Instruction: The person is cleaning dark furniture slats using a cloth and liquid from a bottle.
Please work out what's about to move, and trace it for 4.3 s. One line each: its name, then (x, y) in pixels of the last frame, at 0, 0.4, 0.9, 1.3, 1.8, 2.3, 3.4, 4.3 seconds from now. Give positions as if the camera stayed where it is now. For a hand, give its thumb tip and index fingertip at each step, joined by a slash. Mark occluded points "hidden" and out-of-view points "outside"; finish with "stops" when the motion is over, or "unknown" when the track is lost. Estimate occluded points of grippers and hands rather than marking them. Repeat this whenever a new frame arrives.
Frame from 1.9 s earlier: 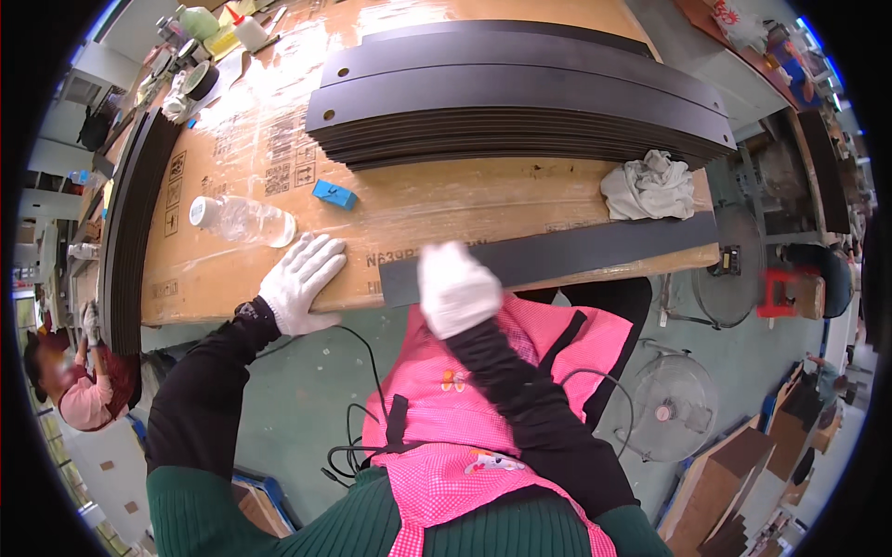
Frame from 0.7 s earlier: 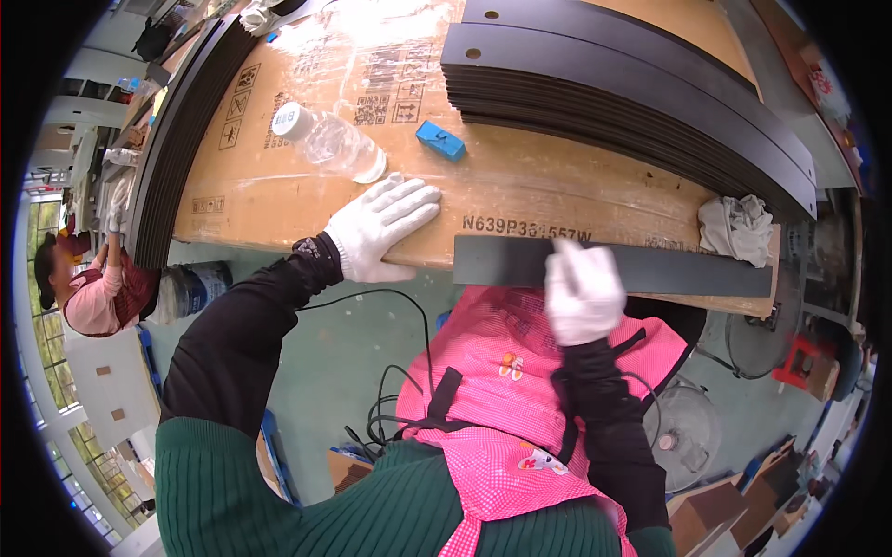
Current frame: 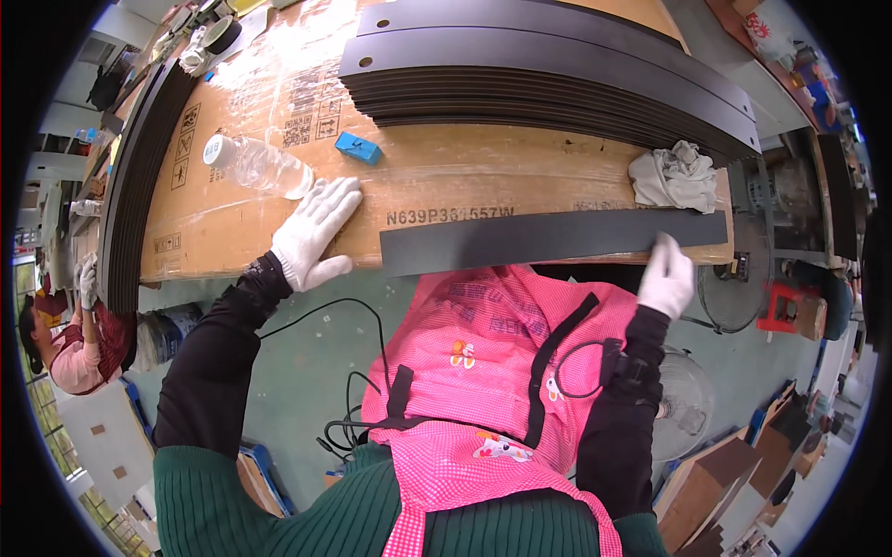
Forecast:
dark furniture slat: (564, 235) (584, 232) (585, 233) (571, 229) (588, 228) (583, 230) (598, 229) (600, 231)
left hand: (348, 269)/(354, 194) (451, 282)/(448, 197) (439, 281)/(453, 195) (401, 293)/(420, 188) (436, 275)/(456, 203) (435, 276)/(454, 205) (457, 278)/(474, 211) (470, 280)/(486, 214)
right hand: (649, 244)/(655, 235) (517, 258)/(518, 247) (520, 257)/(522, 256) (570, 234)/(576, 241) (571, 233)/(576, 216) (544, 234)/(550, 215) (556, 233)/(559, 215) (562, 238)/(566, 220)

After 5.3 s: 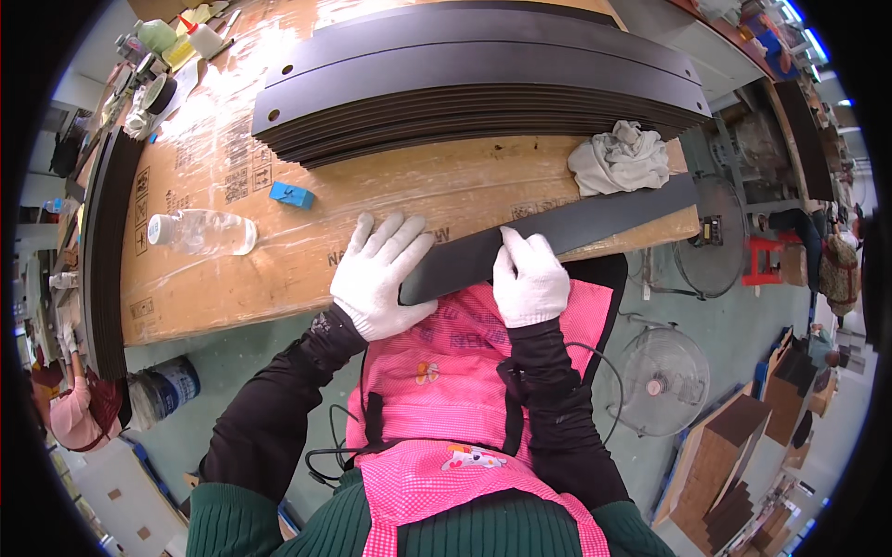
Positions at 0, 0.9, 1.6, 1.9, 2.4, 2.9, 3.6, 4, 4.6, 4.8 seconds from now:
dark furniture slat: (557, 230) (557, 230) (559, 232) (534, 243) (535, 244) (534, 244) (534, 244) (534, 245) (542, 239) (524, 242)
black-handled scraper blade: hidden hidden hidden (601, 241) (563, 237) (544, 239) (564, 217) (562, 219) (466, 168) (466, 168)
left hand: (424, 305)/(428, 237) (425, 305)/(431, 238) (423, 305)/(429, 240) (371, 312)/(376, 250) (368, 314)/(373, 251) unknown
right hand: (509, 247)/(508, 228) (505, 248)/(504, 229) (599, 230)/(603, 214) (603, 248)/(603, 232) (561, 246)/(565, 226) (544, 250)/(548, 232) (562, 224)/(568, 210) (560, 225)/(565, 212) (356, 324)/(354, 268) (574, 174)/(617, 151)

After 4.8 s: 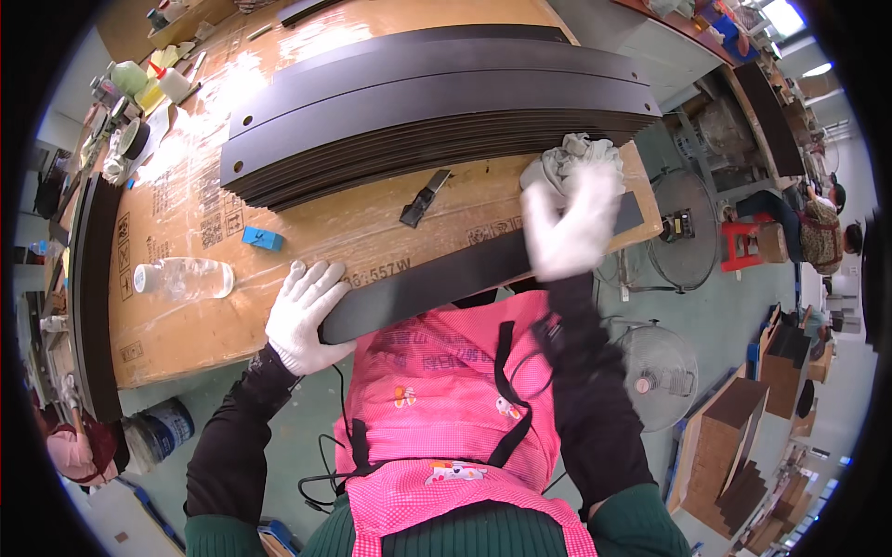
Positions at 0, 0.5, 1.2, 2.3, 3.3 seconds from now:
dark furniture slat: (488, 263) (521, 251) (492, 260) (491, 272) (589, 274)
crumpled white cloth: (571, 163) (400, 284) (623, 208) (329, 360) (654, 317)
left hand: (344, 343)/(344, 286) (329, 338)/(311, 285) (319, 336)/(304, 289) (327, 321)/(289, 260) (395, 373)/(377, 327)
right hand: (536, 191)/(577, 165) (412, 305)/(401, 266) (623, 213)/(632, 198) (329, 373)/(304, 360) (670, 291)/(672, 287)

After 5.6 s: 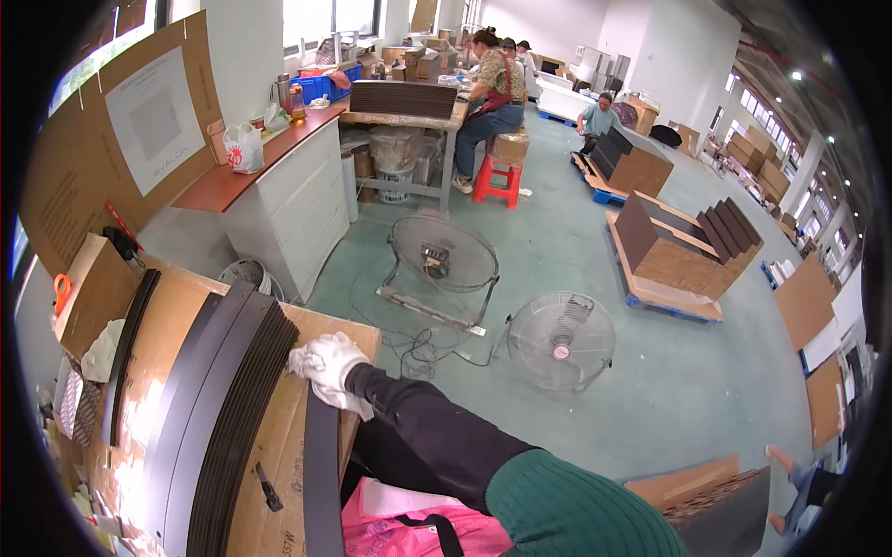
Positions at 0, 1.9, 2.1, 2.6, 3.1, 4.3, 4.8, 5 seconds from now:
dark furniture slat: (322, 480) outside outside outside outside outside (98, 372) (139, 369)
crumpled white cloth: (314, 369) hidden hidden hidden hidden (369, 381) (345, 373) (345, 376)
left hand: outside (347, 529)/(316, 520) (363, 539)/(344, 537) (377, 543)/(359, 539) (384, 535)/(351, 530) outside (110, 405)/(86, 371) (148, 398)/(127, 377)

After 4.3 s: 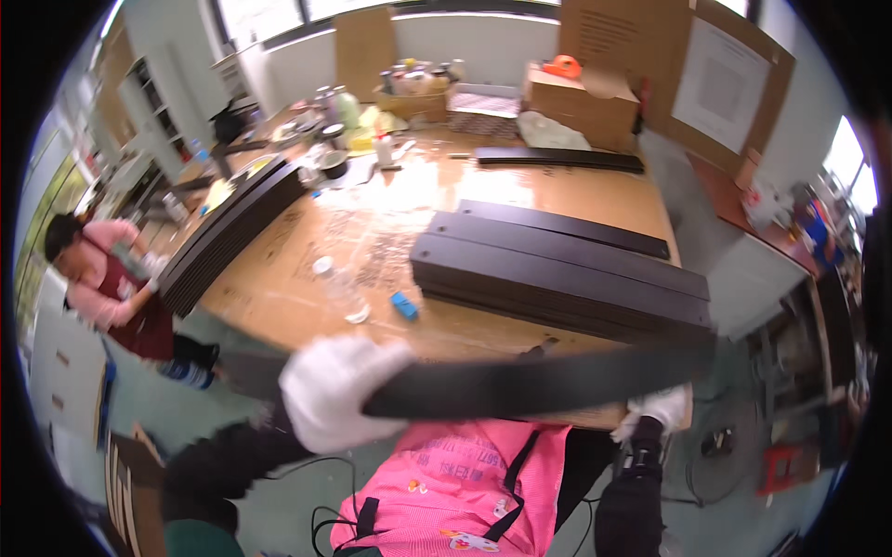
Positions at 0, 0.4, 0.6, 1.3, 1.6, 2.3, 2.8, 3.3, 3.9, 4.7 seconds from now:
dark furniture slat: (467, 390) (570, 149) (573, 189) (575, 233) (580, 231) (575, 222) stops
dark furniture slat: (564, 283) (564, 283) (564, 283) (564, 283) (564, 283) (564, 283) (603, 287) (608, 282) (599, 383) (538, 400)
crumpled white cloth: (630, 421) (640, 399) (639, 400) (643, 401) (643, 396) (638, 388) (643, 392) (639, 379) (619, 413) (561, 416)
left hand: (420, 423)/(431, 365) (552, 165)/(560, 128) (558, 201)/(560, 171) (546, 241)/(551, 213) (548, 234)/(555, 207) (506, 292)/(524, 249) (495, 292)/(512, 247) (486, 295)/(491, 266) (481, 409)/(489, 369) (508, 416)/(524, 376)
right hand: (674, 385)/(683, 380) (641, 390)/(656, 394) (640, 396)/(656, 396) (639, 402)/(655, 398) (639, 393)/(655, 393) (636, 384)/(652, 387) (645, 380)/(645, 397) (638, 374)/(648, 379) (634, 404)/(633, 413) (554, 404)/(578, 393)

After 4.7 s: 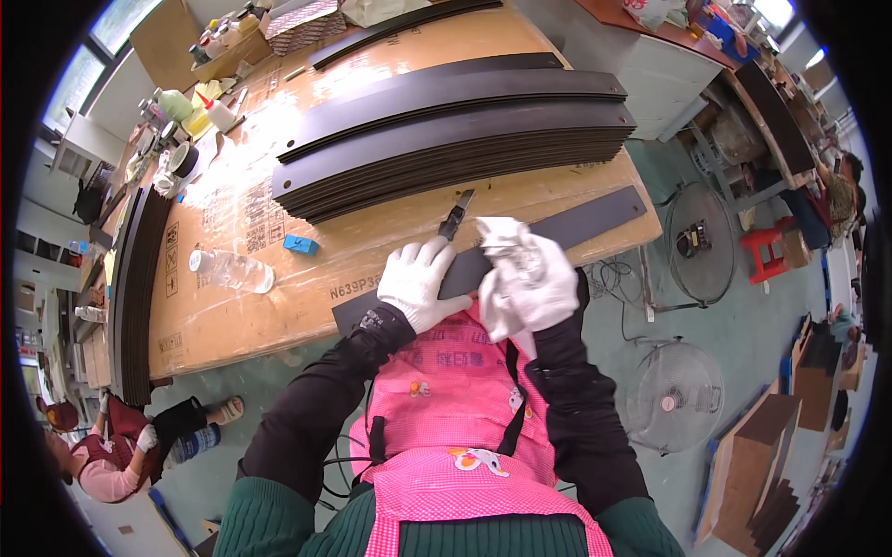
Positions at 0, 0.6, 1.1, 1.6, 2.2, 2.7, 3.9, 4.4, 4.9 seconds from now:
dark furniture slat: (477, 267) (486, 249) (537, 221) (495, 234) (434, 253) stops
crumpled white cloth: (510, 272) (509, 242) (694, 215) (432, 277) (380, 305) (421, 285) (421, 281) (493, 261) (479, 260)
left hand: (459, 298)/(450, 249) (385, 328)/(376, 279) (402, 318)/(391, 271) (408, 315)/(391, 249) (371, 318)/(352, 274) stops
right hand: (496, 263)/(516, 240) (491, 252)/(504, 240) (692, 195)/(701, 198) (420, 296)/(411, 267) (372, 327)/(362, 302) (467, 277)/(452, 278) (408, 313)/(404, 307) (480, 288)/(474, 280) (463, 294)/(457, 286)

